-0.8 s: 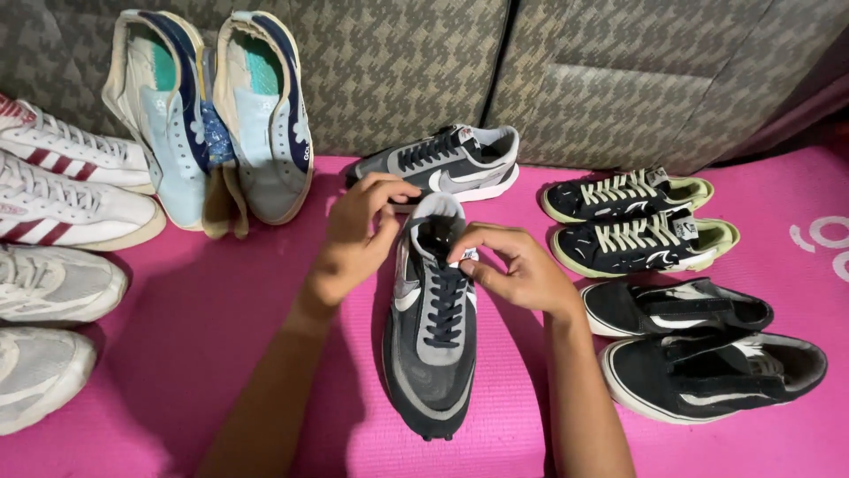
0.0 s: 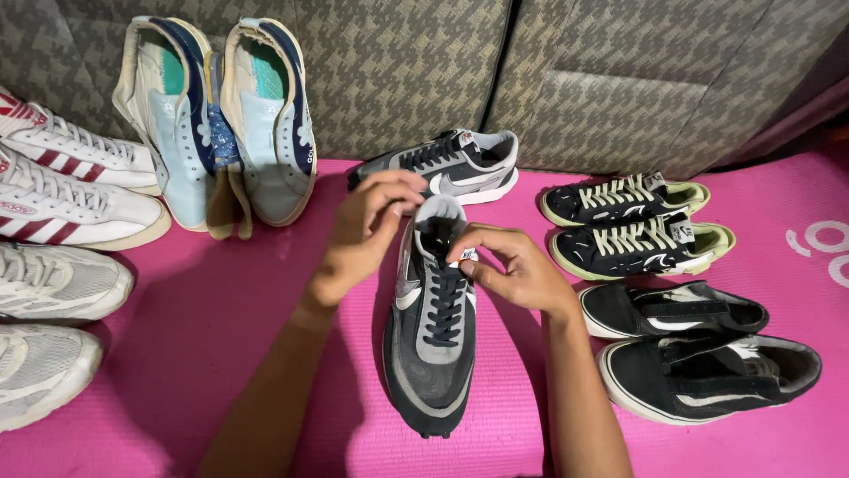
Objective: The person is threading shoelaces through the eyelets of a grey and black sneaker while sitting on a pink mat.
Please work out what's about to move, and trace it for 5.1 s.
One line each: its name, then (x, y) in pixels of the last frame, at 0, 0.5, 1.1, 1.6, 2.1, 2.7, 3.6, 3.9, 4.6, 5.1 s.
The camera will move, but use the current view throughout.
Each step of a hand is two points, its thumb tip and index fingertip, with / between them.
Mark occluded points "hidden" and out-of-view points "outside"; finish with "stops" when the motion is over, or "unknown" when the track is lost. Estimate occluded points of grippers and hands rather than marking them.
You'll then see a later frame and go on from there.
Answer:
left hand: (401, 202)/(422, 199) (418, 247)/(454, 230) (433, 244)/(433, 243) (429, 238)/(440, 231) (443, 244)/(442, 244) (433, 241)/(438, 239) (428, 229)/(437, 233) (438, 241)/(444, 236) (437, 238)/(446, 233) (446, 267)/(450, 245)
right hand: (462, 268)/(448, 258) (460, 265)/(447, 258) (452, 249)/(448, 231) (450, 240)/(444, 228) (453, 255)/(447, 241) (439, 240)/(437, 236) (463, 231)/(449, 234) (458, 239)/(448, 231) (460, 243)/(451, 240) (458, 266)/(452, 250)

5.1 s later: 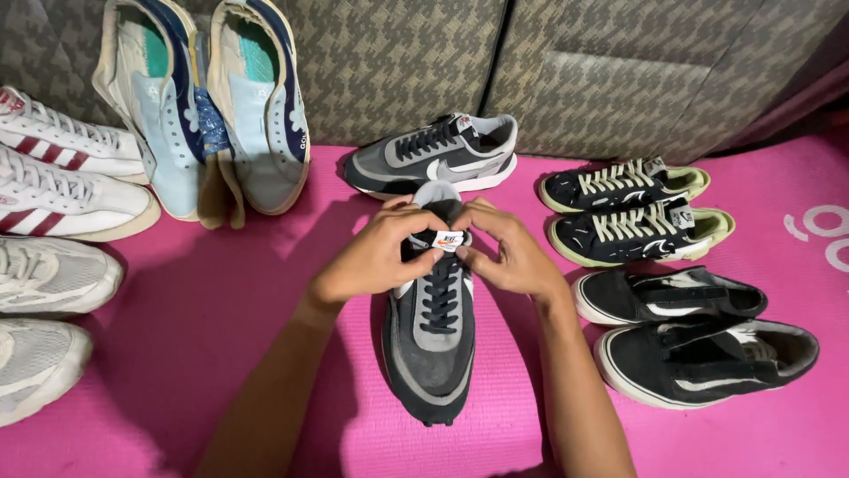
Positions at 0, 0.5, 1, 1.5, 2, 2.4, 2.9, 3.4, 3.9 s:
grey and black sneaker: (430, 307) (429, 308) (425, 329) (424, 330) (394, 299) (394, 297) (394, 301) stops
left hand: (444, 256)/(448, 233) (440, 242)/(445, 228) (434, 254)/(435, 243) (436, 255)/(433, 254) (408, 223)/(407, 225) (407, 220)/(396, 233) (401, 216)/(398, 230) (418, 235)/(399, 223) (413, 233)/(404, 226)
right hand: (456, 255)/(450, 239) (450, 241)/(445, 239) (443, 250)/(443, 256) (570, 175)/(598, 148) (510, 193)/(559, 151) (522, 159)/(588, 116) (483, 199)/(487, 161) (467, 267)/(457, 251) (450, 123)/(487, 136)

